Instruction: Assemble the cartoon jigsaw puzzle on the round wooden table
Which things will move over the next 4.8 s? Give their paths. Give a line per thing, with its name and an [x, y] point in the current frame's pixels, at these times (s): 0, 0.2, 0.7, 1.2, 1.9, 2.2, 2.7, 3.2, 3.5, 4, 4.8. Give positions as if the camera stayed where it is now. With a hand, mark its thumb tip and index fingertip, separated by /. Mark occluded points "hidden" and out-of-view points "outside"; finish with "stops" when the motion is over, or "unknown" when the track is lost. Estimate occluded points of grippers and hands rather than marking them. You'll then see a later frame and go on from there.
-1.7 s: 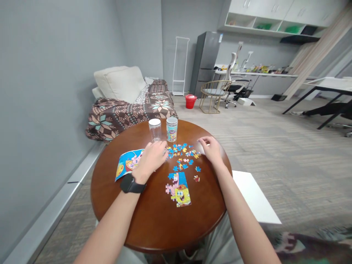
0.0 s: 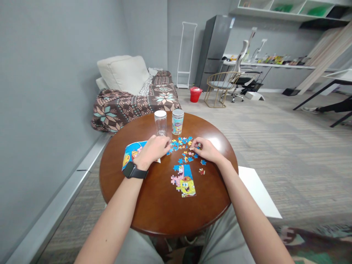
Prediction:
yellow and pink puzzle piece: hidden hidden [184, 165] [178, 186] [179, 191] [180, 194] stops
left hand: [169, 144]/[167, 148] [178, 147]/[177, 148] [187, 170]/[182, 168] [178, 187]/[177, 186] [178, 193]/[180, 194] [178, 198]/[182, 196] [178, 208]/[183, 204] [179, 207]/[184, 201] [178, 207]/[184, 199] [175, 153]/[175, 156] [168, 144]/[165, 147]
right hand: [194, 149]/[192, 149] [187, 149]/[187, 149] [187, 168]/[180, 165] [191, 177]/[187, 175] [189, 181]/[185, 182] [189, 181]/[185, 183] [189, 181]/[185, 182] [188, 181]/[185, 182] [189, 182]/[186, 183] [191, 180]/[187, 182] [200, 169]/[196, 162]

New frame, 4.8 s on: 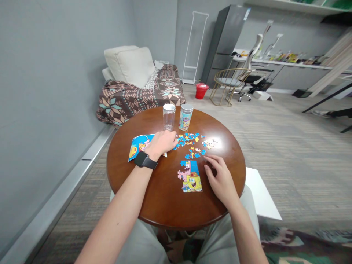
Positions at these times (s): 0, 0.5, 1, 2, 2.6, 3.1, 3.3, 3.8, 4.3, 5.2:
left hand: [176, 138]/[172, 141] [175, 140]/[172, 142] [172, 143]/[170, 144] [172, 143]/[171, 143] [172, 142]/[171, 144] [170, 138]/[172, 140] [171, 139]/[171, 140] [173, 136]/[172, 135] [173, 136]/[172, 135] [180, 144]/[181, 145]
right hand: [208, 165]/[204, 158] [210, 167]/[203, 159] [210, 167]/[203, 163] [209, 166]/[206, 165] [209, 166]/[207, 166] [211, 166]/[207, 165] [210, 166]/[207, 165] [201, 141]/[197, 140] [193, 136]/[194, 136] [189, 143]/[188, 140]

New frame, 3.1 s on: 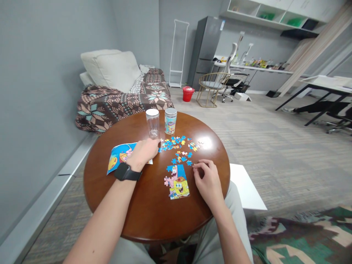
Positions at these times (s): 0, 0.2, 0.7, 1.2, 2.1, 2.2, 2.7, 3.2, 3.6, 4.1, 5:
blue and pink puzzle piece: hidden hidden hidden [179, 139] [174, 143] [174, 144] [173, 147] [173, 147] [174, 149] [175, 152] [175, 154]
left hand: [155, 145]/[158, 145] [157, 145]/[157, 146] [158, 142]/[157, 141] [158, 142]/[157, 141] [166, 150]/[167, 150] [166, 150]/[167, 150] [169, 151]/[168, 149] [170, 149]/[169, 147] [171, 151]/[170, 149] [169, 151]/[171, 151] [172, 155]/[170, 151]
right hand: [197, 169]/[193, 169] [197, 169]/[193, 169] [187, 144]/[183, 144] [180, 140]/[180, 140] [175, 147]/[173, 145] [175, 148]/[174, 146] [174, 148]/[175, 146] [174, 148]/[174, 145] [174, 149]/[174, 146] [173, 152]/[174, 148] [173, 152]/[174, 148]

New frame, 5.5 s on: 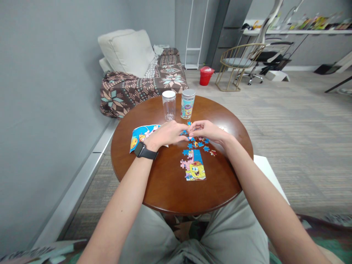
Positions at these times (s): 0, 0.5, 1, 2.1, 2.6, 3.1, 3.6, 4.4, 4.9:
blue and pink puzzle piece: [191, 138] [189, 144] [183, 153] [184, 156] [184, 157] [185, 153] [186, 157] stops
left hand: [188, 139]/[189, 136] [184, 142]/[182, 143] [175, 131]/[178, 132] stops
right hand: [188, 137]/[189, 133] [188, 144]/[187, 137] [182, 155]/[186, 149] [184, 158]/[185, 153] [184, 155]/[185, 153] [185, 154]/[179, 148] [185, 156]/[181, 152] stops

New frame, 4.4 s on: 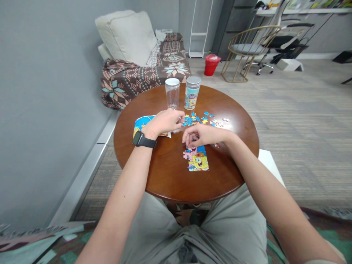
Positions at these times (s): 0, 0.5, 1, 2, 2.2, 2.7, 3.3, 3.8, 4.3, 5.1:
blue and pink puzzle piece: [189, 147] [189, 147] [188, 146] [192, 123] [201, 113] hidden hidden hidden hidden hidden
pink patterned puzzle piece: hidden hidden hidden hidden hidden [203, 122] [202, 128] [194, 137] [197, 117] hidden
left hand: [180, 124]/[181, 124] [179, 124]/[181, 124] [180, 124]/[181, 124] [192, 127]/[187, 131] [189, 124]/[185, 126] [174, 114]/[170, 118] [174, 116]/[171, 118] [175, 116]/[172, 118] [174, 116]/[170, 119] [175, 118]/[175, 121]
right hand: [189, 148]/[184, 145] [189, 148]/[184, 145] [189, 146]/[186, 146] [192, 128]/[192, 124] [201, 115]/[199, 114] [208, 122]/[204, 122] [203, 130]/[203, 129] [194, 138]/[190, 137] [201, 119]/[197, 119] [224, 110]/[217, 110]

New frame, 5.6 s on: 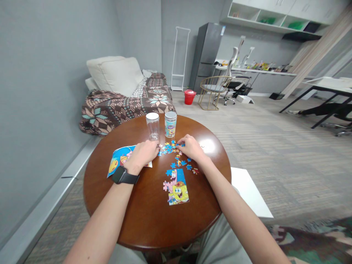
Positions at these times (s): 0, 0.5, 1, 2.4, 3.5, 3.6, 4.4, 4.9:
blue puzzle piece with pink edge: [178, 145] [177, 146] [170, 176] [169, 178] [170, 176] stops
left hand: [158, 148]/[157, 148] [158, 148]/[157, 148] [159, 148]/[157, 149] [161, 148]/[159, 149] [171, 175]/[174, 171] [171, 176]/[174, 173] [171, 171]/[173, 171] [173, 169]/[169, 173]
right hand: [177, 146]/[177, 145] [178, 148]/[176, 145] [169, 175]/[167, 175] [171, 178]/[167, 180] [181, 140]/[180, 143] [182, 140]/[181, 142] [190, 139]/[189, 141] [189, 142]/[186, 143]

